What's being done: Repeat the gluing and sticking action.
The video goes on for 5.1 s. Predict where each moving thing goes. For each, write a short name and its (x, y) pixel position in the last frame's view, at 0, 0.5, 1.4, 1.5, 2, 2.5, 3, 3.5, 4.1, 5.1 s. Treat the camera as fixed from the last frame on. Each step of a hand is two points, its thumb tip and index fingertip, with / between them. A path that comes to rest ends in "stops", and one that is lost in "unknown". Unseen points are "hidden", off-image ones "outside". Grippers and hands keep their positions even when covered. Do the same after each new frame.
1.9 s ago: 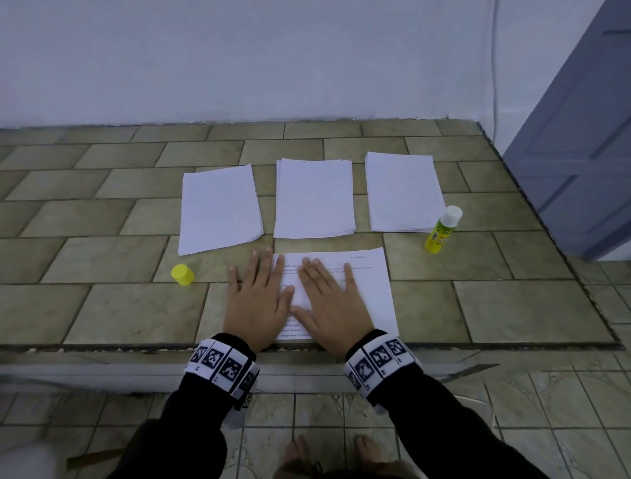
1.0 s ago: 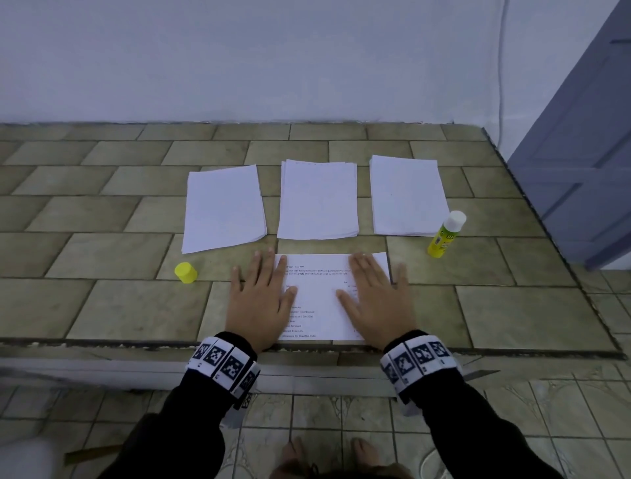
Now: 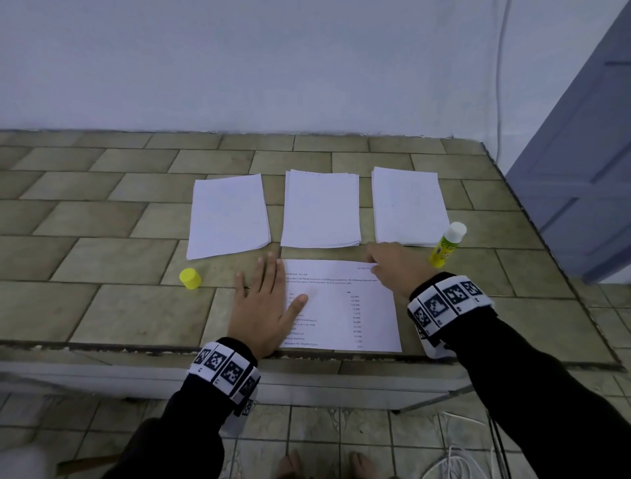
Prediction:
yellow glue stick: (447, 245) (447, 245) (447, 245) (447, 245) (447, 243) (447, 240) (443, 241) (432, 244) (347, 244) (303, 243)
paper sheet with printed table: (333, 304) (334, 184) (321, 208) stops
white sheet with punched edge: (229, 215) (229, 215) (229, 215) (229, 215) (229, 215) (230, 208) (267, 174) (339, 292) (333, 299) (333, 299)
left hand: (301, 294)/(279, 259) (302, 291)/(274, 252) (300, 290)/(278, 256) (296, 285)/(278, 254) (259, 220)/(230, 209) (253, 227)/(240, 217) (264, 195)/(259, 183) (293, 326)/(319, 304) (294, 299)/(284, 266) (295, 300)/(286, 265)
right hand: (374, 262)/(371, 260) (382, 207)/(384, 203) (350, 228)/(353, 223) (348, 224)/(352, 218) (412, 225)/(458, 192) (432, 243)/(456, 233) (436, 249)/(450, 237) (423, 246)/(435, 234) (346, 250)/(353, 233) (301, 254)/(305, 238)

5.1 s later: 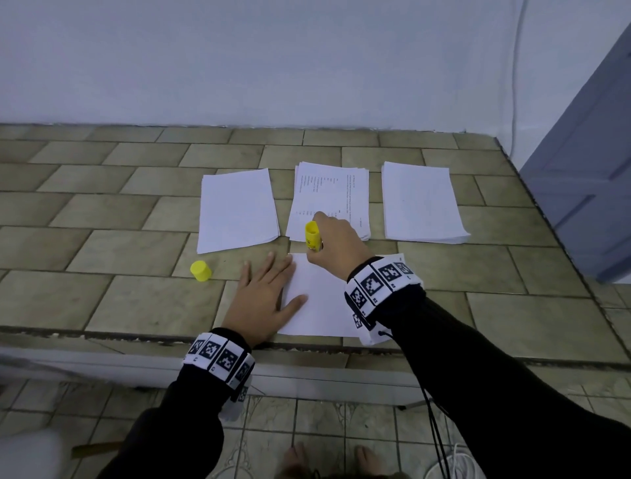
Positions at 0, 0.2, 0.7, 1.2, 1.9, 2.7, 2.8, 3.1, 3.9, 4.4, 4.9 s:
yellow glue stick: (314, 238) (355, 239) (368, 241) (301, 266) (410, 267) (325, 302) (345, 301) (402, 299) (291, 303) (300, 250) (337, 274)
left hand: (304, 295)/(295, 260) (305, 295)/(295, 260) (307, 298)/(295, 259) (307, 297)/(299, 262) (299, 290)/(296, 260) (290, 285)/(295, 262) (290, 284)/(295, 262) (287, 285)/(295, 262) (289, 293)/(296, 266) (286, 284)/(286, 254) (296, 286)/(302, 265)
right hand: (311, 248)/(315, 233) (353, 248)/(359, 237) (356, 249)/(363, 232) (298, 276)/(302, 264) (402, 276)/(414, 272) (322, 312)/(328, 302) (337, 312)/(341, 303) (395, 312)/(400, 306) (288, 314)/(287, 297) (300, 259)/(302, 246) (328, 284)/(329, 268)

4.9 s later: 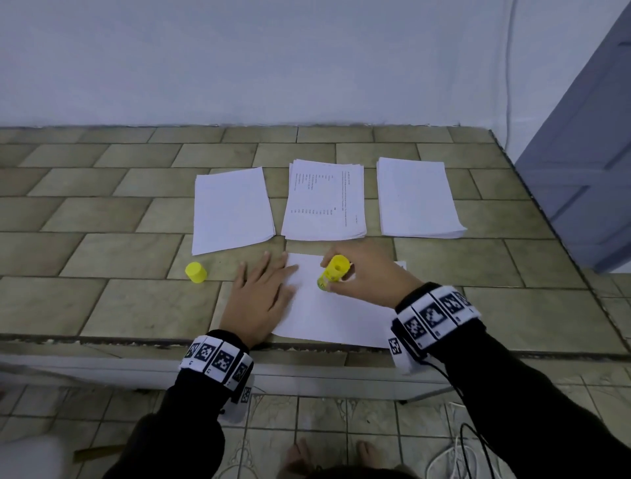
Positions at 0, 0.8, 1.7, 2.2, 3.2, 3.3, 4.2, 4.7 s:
yellow glue stick: (333, 272) (340, 257) (390, 299) (391, 239) (449, 234) stops
left hand: (292, 285)/(297, 264) (305, 299)/(291, 259) (302, 297)/(288, 258) (303, 298)/(289, 258) (303, 297)/(289, 258) (303, 297)/(289, 258) (299, 296)/(286, 256) (293, 290)/(284, 252)
right hand: (324, 282)/(324, 267) (337, 268)/(342, 261) (384, 311)/(377, 297) (387, 253)/(392, 245) (440, 240)/(458, 230) (443, 240)/(463, 229) (394, 222)/(400, 214) (399, 207)/(406, 198)

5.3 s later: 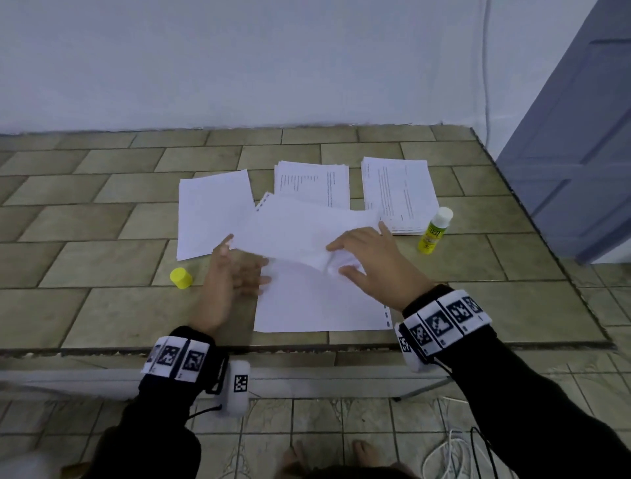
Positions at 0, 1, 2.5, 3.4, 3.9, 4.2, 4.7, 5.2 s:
white sheet with punched edge: (308, 233) (324, 279) (323, 288) (324, 290) stops
left hand: (227, 241)/(241, 235) (272, 261)/(283, 265) (280, 295)/(280, 280) (286, 280)/(276, 255) (297, 286)/(283, 260) (295, 288)/(281, 266) (295, 287)/(282, 264) (289, 285)/(282, 262)
right hand: (341, 266)/(329, 248) (374, 293)/(372, 271) (381, 303)/(371, 281) (383, 299)/(370, 278) (308, 301)/(317, 265) (304, 302)/(317, 270) (316, 289)/(329, 253) (354, 279)/(370, 249)

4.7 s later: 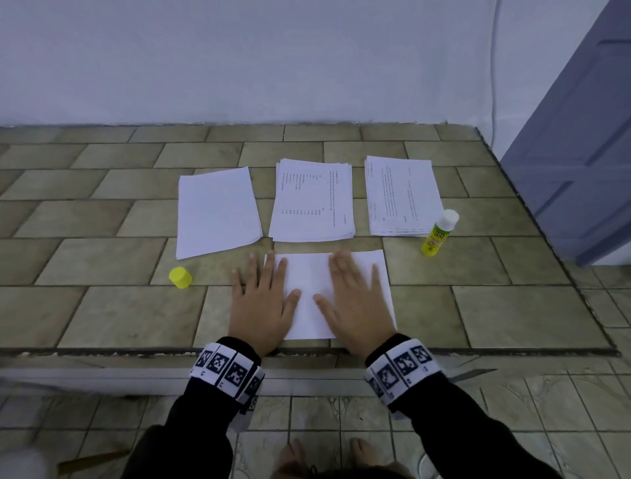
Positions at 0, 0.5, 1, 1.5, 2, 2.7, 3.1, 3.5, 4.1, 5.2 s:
white sheet with punched edge: (325, 295) (325, 295) (325, 295) (325, 295) (328, 296) (326, 186) (314, 199) stops
left hand: (297, 288)/(283, 265) (291, 286)/(283, 263) (291, 288)/(284, 266) (291, 287)/(282, 261) (292, 287)/(276, 257) (301, 288)/(267, 250) (305, 290)/(277, 254) (306, 290)/(279, 255) (270, 258)/(259, 235) (224, 201)/(209, 199)
right hand: (318, 292)/(331, 254) (357, 282)/(373, 251) (304, 299)/(317, 273) (366, 271)/(376, 251) (364, 260)/(361, 246) (396, 192)/(392, 185) (350, 217)/(349, 212) (344, 223)/(343, 216) (401, 197)/(402, 181) (426, 233)/(439, 218)

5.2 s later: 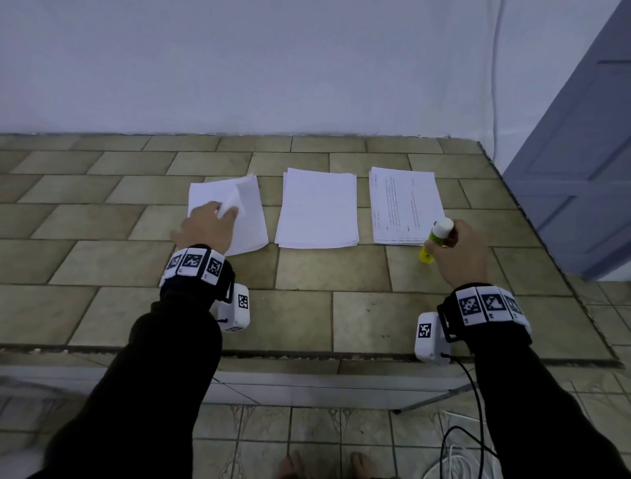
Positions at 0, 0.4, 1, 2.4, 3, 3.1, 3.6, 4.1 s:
yellow glue stick: (436, 240) (436, 240) (429, 247) (294, 245) (352, 246) (379, 246) (335, 259) (309, 273)
white sheet with punched edge: (229, 207) (297, 193) (348, 305) (340, 303) stops
left hand: (233, 207)/(218, 205) (302, 242)/(296, 221) (298, 335)/(324, 303) (305, 304)/(292, 269) (303, 306)/(290, 268) (302, 305)/(291, 268) (311, 313)/(292, 266) (310, 314)/(291, 268)
right hand: (427, 241)/(440, 228) (427, 242)/(441, 226) (424, 253)/(434, 231) (295, 258)/(297, 244) (350, 256)/(355, 244) (378, 255)/(384, 245) (329, 274)/(331, 257) (308, 285)/(310, 270)

